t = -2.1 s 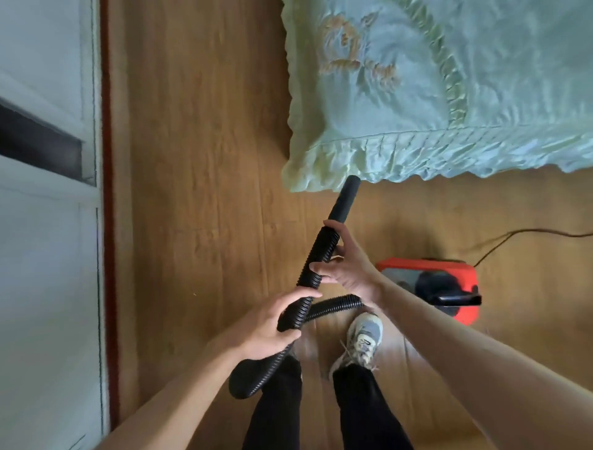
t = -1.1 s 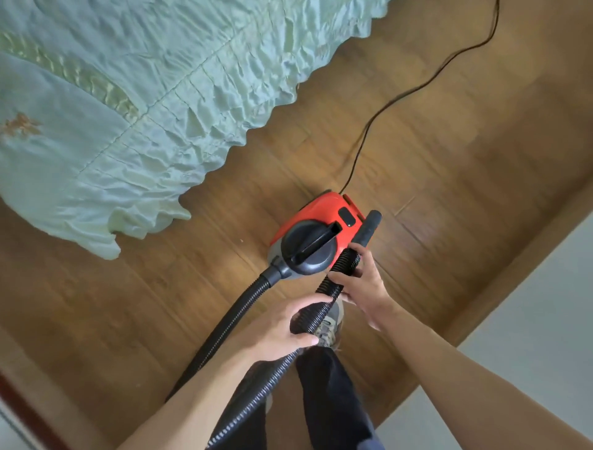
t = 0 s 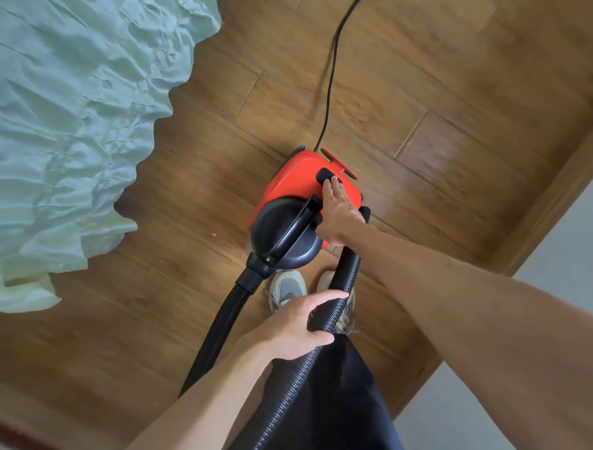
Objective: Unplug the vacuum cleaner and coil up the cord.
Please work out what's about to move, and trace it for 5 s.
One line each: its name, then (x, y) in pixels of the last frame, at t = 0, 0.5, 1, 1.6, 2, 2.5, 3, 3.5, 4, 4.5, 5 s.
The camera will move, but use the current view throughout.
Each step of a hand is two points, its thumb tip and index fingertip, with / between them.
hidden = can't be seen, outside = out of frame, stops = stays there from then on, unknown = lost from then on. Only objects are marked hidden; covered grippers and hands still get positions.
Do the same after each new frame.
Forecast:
black ribbed vacuum hose: (306, 357) (298, 363) (295, 377) (299, 403) (299, 409) (286, 407) (284, 417) outside outside hidden hidden
left hand: (328, 334)/(348, 291) (327, 333)/(345, 291) (330, 348)/(350, 303) (337, 376)/(354, 331) (333, 379)/(359, 344) (326, 371)/(340, 337) (321, 366)/(334, 335) (350, 361)/(350, 305) unknown
right hand: (326, 225)/(331, 177) (328, 218)/(332, 177) (345, 280)/(355, 249) (344, 324)/(359, 278) (347, 332)/(361, 288) (330, 328)/(343, 284) (326, 324)/(339, 288) (379, 323)/(392, 286) unknown

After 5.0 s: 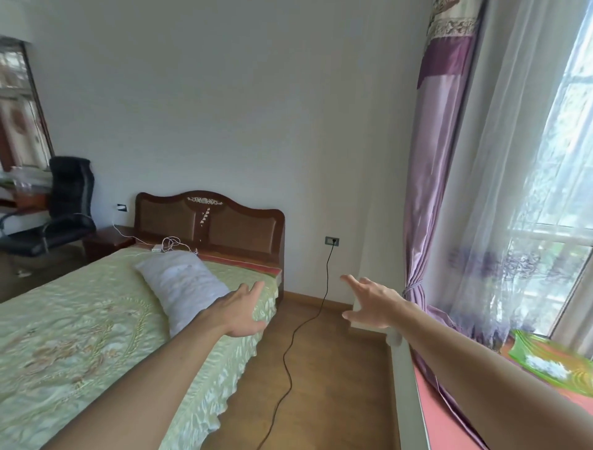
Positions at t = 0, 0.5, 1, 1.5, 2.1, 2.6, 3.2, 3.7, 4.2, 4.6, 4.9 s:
black power cord with plug: (289, 348) (289, 348) (289, 348) (289, 348) (289, 348) (289, 348) (289, 348) (289, 348) (289, 348) (289, 348) (332, 251)
left hand: (267, 321)/(263, 282) (314, 269)/(308, 241) (319, 247)/(315, 226) (310, 226)/(309, 210) (314, 219)/(314, 207) (326, 215)/(326, 206) (321, 215)/(321, 208) (321, 224)/(321, 219) (322, 240)/(322, 237) (326, 253)/(327, 250) (330, 258)/(332, 257)
right hand: (343, 311)/(340, 273) (374, 270)/(370, 243) (366, 248)/(363, 226) (350, 223)/(349, 206) (347, 216)/(347, 203) (354, 216)/(354, 206) (345, 216)/(347, 210) (341, 224)/(343, 220) (336, 238)/(339, 237) (332, 240)/(335, 241) (333, 242)/(335, 243)

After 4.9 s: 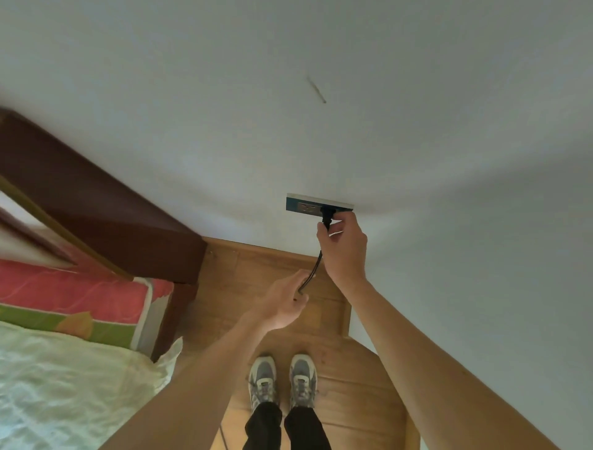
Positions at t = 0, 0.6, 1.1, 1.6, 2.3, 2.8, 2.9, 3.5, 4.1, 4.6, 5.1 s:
black power cord with plug: (315, 267) (320, 280) (326, 278) (326, 274) (324, 271) (320, 274) (322, 272) (317, 308) (309, 284) (249, 275) (105, 346)
left hand: (308, 294)/(314, 272) (308, 309)/(309, 312) (315, 318)/(315, 320) (307, 322)/(310, 314) (299, 322)/(300, 316) (298, 322)/(299, 316) (300, 323)/(302, 316) (290, 370)/(293, 355) (302, 420)/(299, 411) outside unknown
right hand: (321, 222)/(331, 220) (323, 222)/(329, 224) (324, 217)/(332, 221) (323, 218)/(331, 220) (325, 219)/(331, 223) (323, 220)/(327, 224) (323, 219)/(328, 223) (308, 265)/(314, 267) (296, 281)/(305, 280) outside/(82, 425) unknown

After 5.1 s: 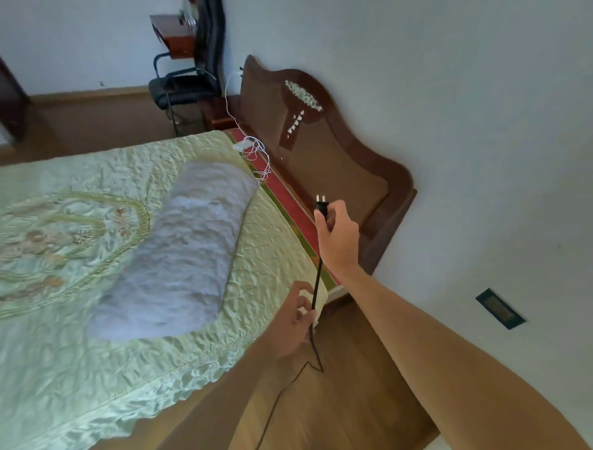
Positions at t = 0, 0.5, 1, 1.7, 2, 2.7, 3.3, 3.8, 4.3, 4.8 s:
black power cord with plug: (317, 281) (97, 320) outside hidden hidden hidden hidden outside outside outside
left hand: (313, 311)/(314, 294) (101, 366)/(106, 334) outside outside unknown
right hand: (318, 211)/(323, 217) (63, 232)/(78, 236) outside unknown

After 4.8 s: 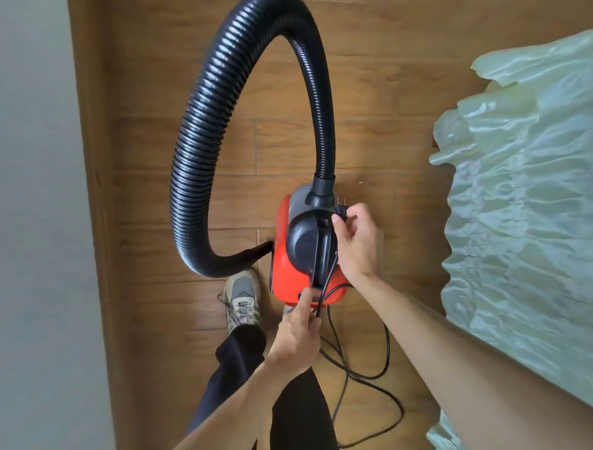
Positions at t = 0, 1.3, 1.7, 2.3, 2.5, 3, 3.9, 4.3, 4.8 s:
red canister vacuum cleaner: (308, 246) (308, 246) (308, 246) (308, 246) (308, 246) (308, 246) (317, 255) (403, 197) hidden
black ribbed vacuum hose: (236, 46) (236, 46) (236, 46) (236, 46) (236, 46) (260, 40) outside hidden hidden
black power cord with plug: (338, 348) (339, 342) (341, 347) (340, 357) (340, 357) (340, 357) (346, 374) hidden hidden
left hand: (313, 318)/(326, 298) (304, 295)/(304, 291) (301, 291)/(299, 282) (321, 254)/(292, 193) (260, 212)/(178, 124) (213, 205)/(176, 157) (231, 159)/(183, 94) unknown
right hand: (337, 215)/(346, 221) (320, 219)/(330, 220) (320, 224)/(333, 225) (316, 246)/(346, 232) (313, 246)/(346, 228) (299, 258)/(335, 236) (345, 215)/(359, 208) outside unknown

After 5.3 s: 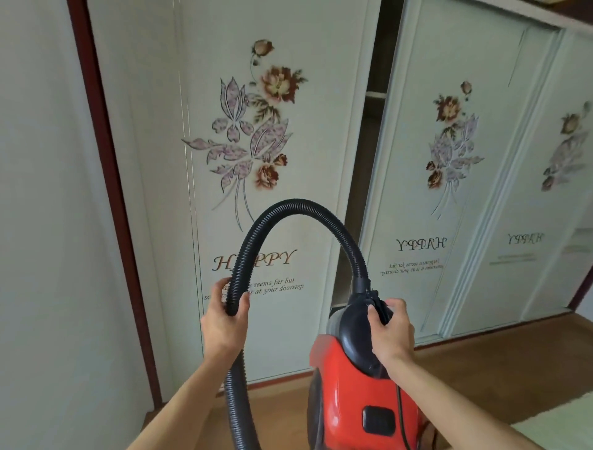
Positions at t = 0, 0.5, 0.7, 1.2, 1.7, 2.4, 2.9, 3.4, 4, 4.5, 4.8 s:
red canister vacuum cleaner: (359, 382) (398, 315) (410, 304) (415, 288) (437, 280) (493, 278) (528, 274) (551, 260) (587, 259) outside outside
black ribbed vacuum hose: (273, 213) (319, 188) (333, 185) (374, 183) (421, 189) (491, 195) (527, 199) (555, 195) (591, 200) outside outside
black power cord with plug: (402, 418) (432, 332) (438, 320) (428, 300) (441, 295) (491, 289) (524, 285) (547, 275) (583, 273) outside outside
left hand: (247, 292)/(232, 278) (293, 248)/(282, 242) (311, 242)/(300, 236) (347, 226)/(339, 221) (381, 225)/(376, 220) (445, 227)/(442, 223) (480, 228)/(476, 224) (508, 222)/(505, 220) (541, 225)/(537, 223) (580, 224)/(577, 221) outside/(592, 222)
right hand: (372, 305)/(381, 307) (404, 256)/(413, 256) (417, 247)/(426, 248) (431, 238)/(438, 242) (461, 235)/(470, 240) (517, 243)/(525, 246) (555, 241)/(563, 245) (579, 231)/(586, 233) outside outside outside

